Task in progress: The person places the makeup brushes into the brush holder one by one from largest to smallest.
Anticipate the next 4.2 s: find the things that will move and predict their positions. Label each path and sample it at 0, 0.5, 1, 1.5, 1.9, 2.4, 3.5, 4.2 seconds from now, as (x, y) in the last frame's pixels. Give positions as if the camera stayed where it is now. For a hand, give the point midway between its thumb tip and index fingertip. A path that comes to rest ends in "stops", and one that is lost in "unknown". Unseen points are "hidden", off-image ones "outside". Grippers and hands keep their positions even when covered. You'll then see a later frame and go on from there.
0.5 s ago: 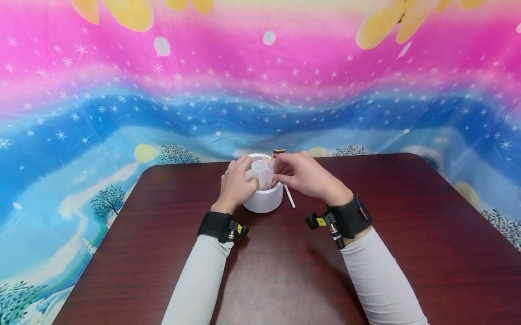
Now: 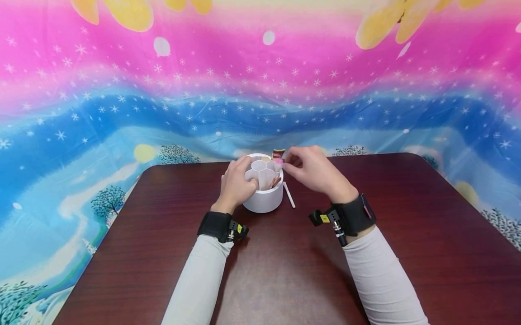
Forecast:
small white makeup brush: (289, 195) (289, 195) (289, 195) (289, 195) (293, 194) (297, 193) (300, 158) (285, 156)
right hand: (287, 166) (301, 165) (296, 176) (291, 191) (296, 193) (302, 193) (302, 160) (287, 160)

